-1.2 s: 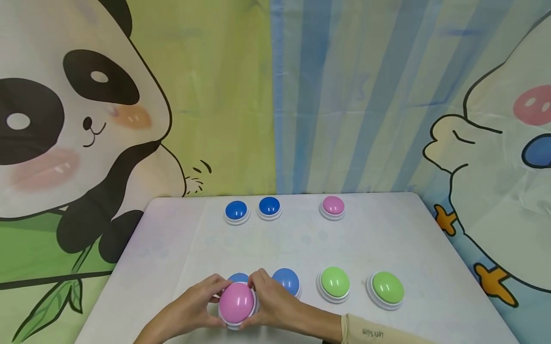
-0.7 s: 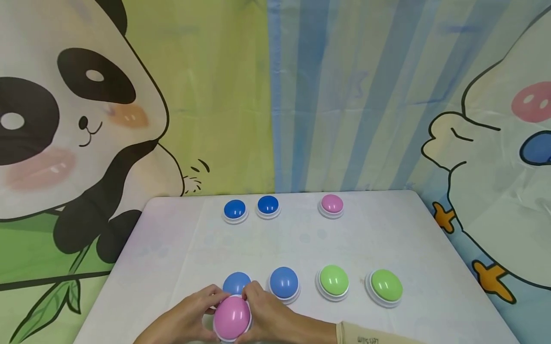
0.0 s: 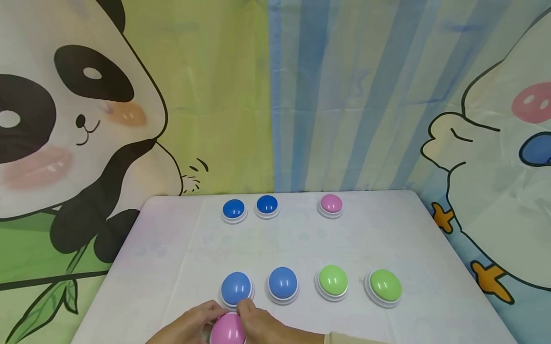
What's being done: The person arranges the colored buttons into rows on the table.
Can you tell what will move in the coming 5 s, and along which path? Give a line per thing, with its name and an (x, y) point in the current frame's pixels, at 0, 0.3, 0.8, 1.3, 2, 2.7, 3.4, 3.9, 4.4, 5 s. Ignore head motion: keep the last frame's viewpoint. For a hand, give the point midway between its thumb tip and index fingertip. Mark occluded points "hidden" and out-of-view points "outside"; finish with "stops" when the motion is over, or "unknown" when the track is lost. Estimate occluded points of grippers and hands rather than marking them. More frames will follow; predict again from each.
left hand: (228, 338) (229, 340) (231, 337) (228, 339) (211, 339) (236, 286) (269, 248) (282, 231) (298, 216) (317, 205)
right hand: (233, 337) (233, 338) (232, 338) (230, 338) (245, 343) (265, 313) (289, 261) (294, 247) (311, 224) (332, 207)

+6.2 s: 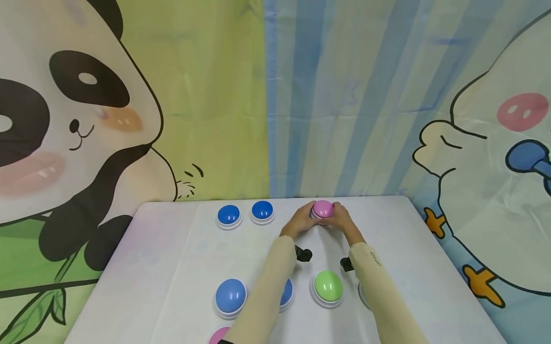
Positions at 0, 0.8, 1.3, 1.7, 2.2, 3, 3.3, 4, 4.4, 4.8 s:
pink push button: (323, 209) (316, 204) (310, 204) (303, 204) (292, 205) (279, 212) (276, 220) (273, 241) (274, 259) (274, 278)
left hand: (318, 211) (308, 205) (302, 203) (296, 204) (284, 204) (271, 212) (268, 221) (265, 242) (264, 261) (266, 281)
right hand: (324, 214) (318, 207) (312, 206) (304, 207) (294, 208) (284, 217) (282, 225) (276, 245) (276, 263) (279, 283)

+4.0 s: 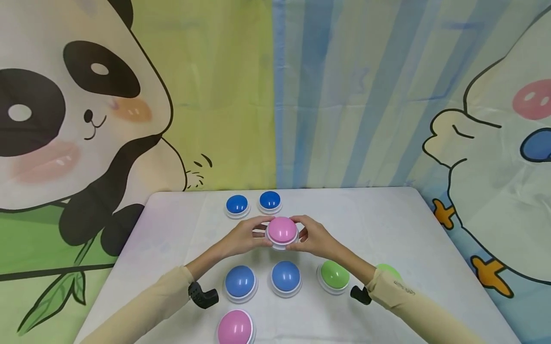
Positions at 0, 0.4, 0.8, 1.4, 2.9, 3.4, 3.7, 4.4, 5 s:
pink push button: (282, 230) (283, 247) (283, 265) (288, 292) (289, 322) stops
left hand: (273, 232) (273, 249) (275, 269) (280, 294) (282, 327) stops
right hand: (284, 235) (285, 252) (287, 271) (292, 299) (292, 328) stops

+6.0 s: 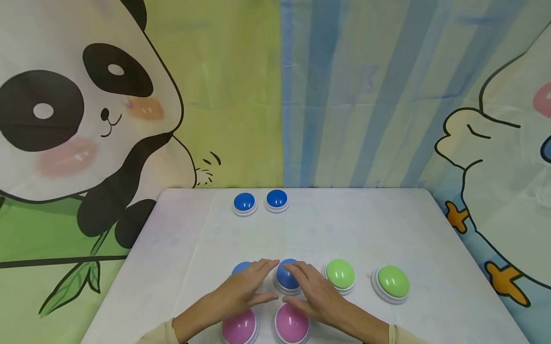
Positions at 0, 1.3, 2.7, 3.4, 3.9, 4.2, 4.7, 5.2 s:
dark blue push button: (277, 199) (277, 200) (278, 201) (283, 202) (280, 214) (281, 220) (284, 233) (285, 250)
left hand: (276, 281) (273, 200) (276, 204) (279, 206) (277, 216) (278, 224) (280, 237) (281, 255)
right hand: (281, 285) (281, 204) (282, 207) (285, 208) (284, 218) (284, 225) (287, 238) (289, 257)

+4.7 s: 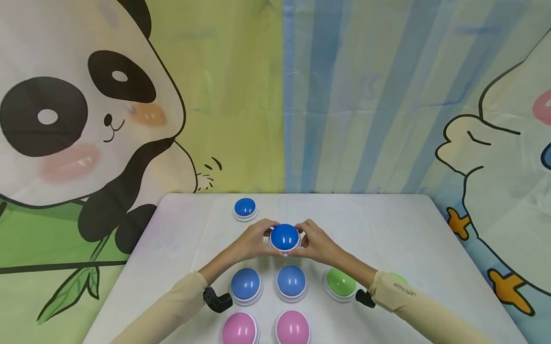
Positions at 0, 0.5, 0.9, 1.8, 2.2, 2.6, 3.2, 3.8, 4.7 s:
dark blue push button: (285, 238) (286, 256) (297, 264) (340, 272) (349, 275) (351, 295) (354, 323) (352, 331) (351, 332)
left hand: (281, 242) (282, 260) (293, 269) (335, 277) (344, 281) (347, 301) (350, 328) (347, 337) (345, 336)
right hand: (288, 243) (289, 263) (301, 272) (343, 280) (352, 284) (355, 304) (357, 333) (356, 342) (353, 343)

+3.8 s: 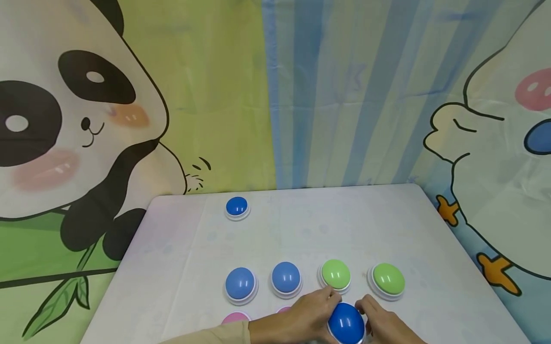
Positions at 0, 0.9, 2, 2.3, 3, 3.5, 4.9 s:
left hand: (341, 330) (340, 330) (340, 327) (334, 317) (291, 265) (246, 217) (232, 211)
right hand: (350, 335) (347, 336) (348, 333) (343, 322) (297, 273) (263, 235) (241, 210)

